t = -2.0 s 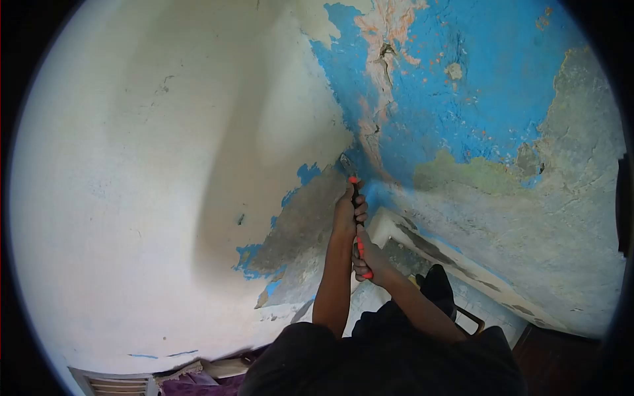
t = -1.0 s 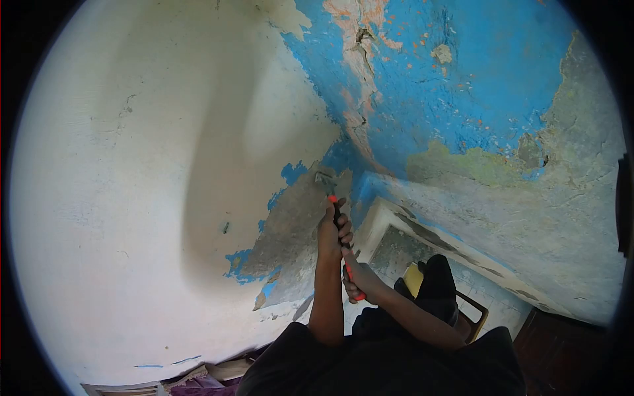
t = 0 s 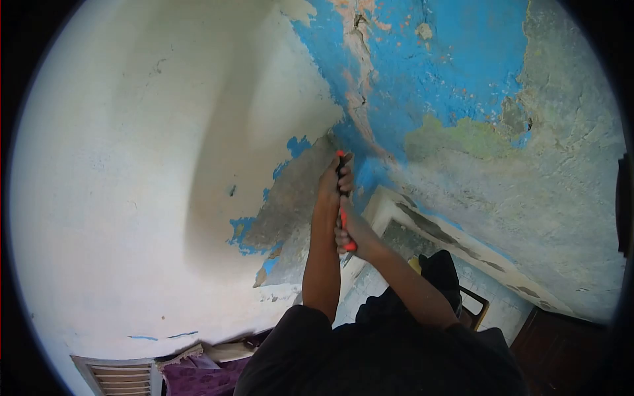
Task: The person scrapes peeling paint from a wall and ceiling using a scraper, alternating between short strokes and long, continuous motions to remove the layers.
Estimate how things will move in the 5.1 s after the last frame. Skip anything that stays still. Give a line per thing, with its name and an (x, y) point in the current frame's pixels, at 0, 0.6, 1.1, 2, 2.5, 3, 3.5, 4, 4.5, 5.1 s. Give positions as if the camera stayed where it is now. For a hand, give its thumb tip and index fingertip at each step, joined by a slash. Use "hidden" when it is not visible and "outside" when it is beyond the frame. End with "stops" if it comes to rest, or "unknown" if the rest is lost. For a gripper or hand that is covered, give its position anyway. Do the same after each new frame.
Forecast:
paint scraper with orange and black handle: (342, 193) (340, 205) (349, 194) (343, 201) (348, 197) (348, 189) (343, 208) (353, 192) (350, 202) (353, 193)
left hand: (334, 159)/(348, 159) (331, 166)/(346, 167) (335, 158)/(351, 160) (334, 169)/(348, 174) (337, 164)/(352, 168) (338, 156)/(353, 160) (332, 175)/(347, 176) (345, 159)/(358, 166) (339, 170)/(353, 177) (344, 163)/(357, 169)
right hand: (346, 200)/(343, 228) (343, 216)/(346, 244) (352, 200)/(353, 229) (349, 211)/(346, 240) (354, 205)/(354, 235) (353, 196)/(352, 225) (351, 216)/(353, 245) (358, 196)/(356, 224) (356, 208)/(360, 238) (357, 204)/(361, 233)

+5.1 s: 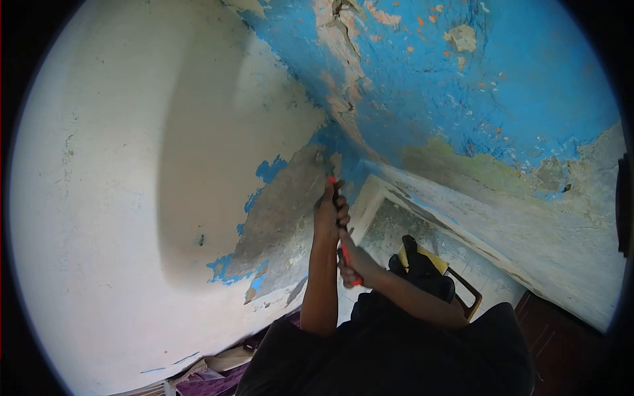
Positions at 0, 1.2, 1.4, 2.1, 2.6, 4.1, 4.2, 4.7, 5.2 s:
left hand: (328, 182)/(344, 185) (325, 189)/(341, 191) (323, 189)/(339, 190) (326, 210)/(335, 202) (331, 227)/(336, 223) (338, 247)/(336, 239) stops
right hand: (344, 234)/(348, 266) (347, 240)/(354, 272) (345, 230)/(350, 263) (348, 241)/(338, 265) (320, 187)/(320, 204) (315, 189)/(327, 200) (314, 194)/(325, 204) stops

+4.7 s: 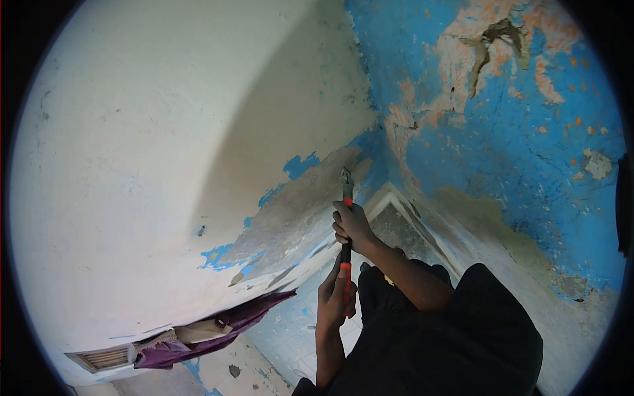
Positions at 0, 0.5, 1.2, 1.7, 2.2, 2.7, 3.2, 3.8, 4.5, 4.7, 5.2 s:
paint scraper with orange and black handle: (347, 244) (349, 240) (342, 244) (342, 242) (350, 236) (355, 233) (349, 240) (345, 243) (342, 245) (349, 237) (351, 235)

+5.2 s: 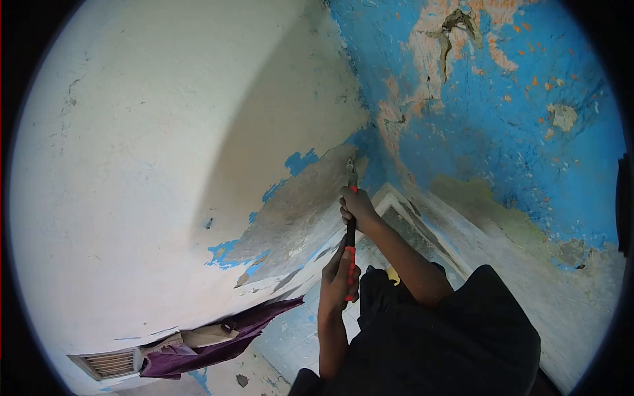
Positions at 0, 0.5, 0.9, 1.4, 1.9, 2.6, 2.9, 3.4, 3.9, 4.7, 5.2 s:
paint scraper with orange and black handle: (352, 229) (355, 222) (349, 230) (350, 231) (360, 225) (373, 217) (376, 217) (374, 217) (372, 217) (367, 222) (347, 218)
left hand: (349, 253)/(350, 243) (349, 246)/(354, 241) (344, 255)/(346, 246) (348, 253)/(350, 244) (358, 248)/(368, 247) (394, 227)/(392, 229) (400, 229)/(395, 222) (397, 231)/(394, 226) (396, 230)/(388, 224) (383, 246)/(384, 249) (339, 260)/(333, 246)
right hand: (340, 189)/(346, 199) (347, 182)/(351, 192) (339, 190)/(344, 201) (339, 191)/(345, 201) (349, 190)/(354, 201) (354, 194)/(356, 189) (357, 196)/(360, 191) (355, 196)/(357, 190) (353, 195)/(354, 191) (350, 195)/(357, 206) (335, 179)/(344, 189)

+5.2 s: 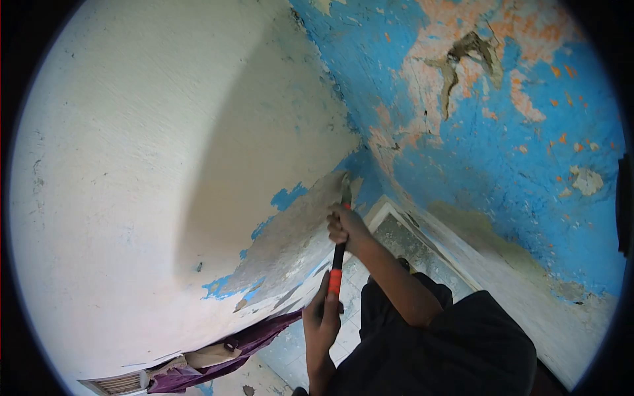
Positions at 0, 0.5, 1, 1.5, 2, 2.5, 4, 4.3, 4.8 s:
left hand: (333, 294)/(326, 278) (342, 303)/(335, 284) (342, 294)/(335, 277) (341, 294)/(336, 276) (340, 300)/(338, 282) (336, 295)/(334, 279) (331, 306)/(332, 287) (339, 297)/(339, 280) (344, 293)/(343, 277)

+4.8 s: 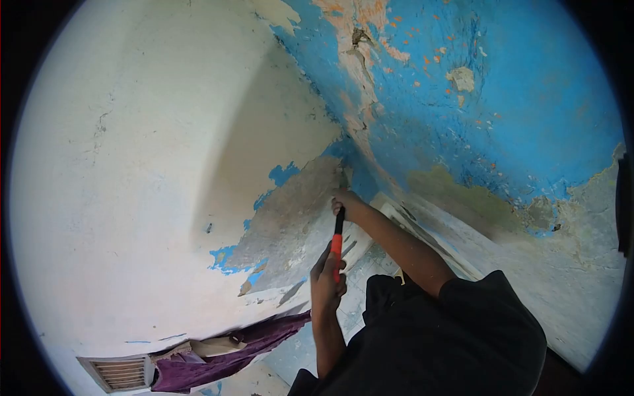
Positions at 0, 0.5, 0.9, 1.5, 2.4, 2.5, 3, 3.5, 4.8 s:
paint scraper with orange and black handle: (339, 224) (341, 226) (342, 221) (340, 224) (339, 225) (343, 220) (343, 220) (341, 223) (366, 226)
left hand: (333, 256)/(334, 246) (338, 256)/(338, 247) (337, 249)/(338, 241) (337, 255)/(337, 246) (335, 254)/(336, 245) (336, 251)/(339, 242) (338, 252)/(340, 243) (337, 251)/(338, 244) (391, 246)/(391, 250)
right hand: (331, 196)/(336, 198) (330, 194)/(336, 198) (333, 192)/(339, 196) (331, 192)/(336, 195) (328, 189)/(333, 194) (333, 183)/(338, 189) (333, 186)/(339, 191) (331, 193)/(337, 196) (344, 206)/(347, 208)

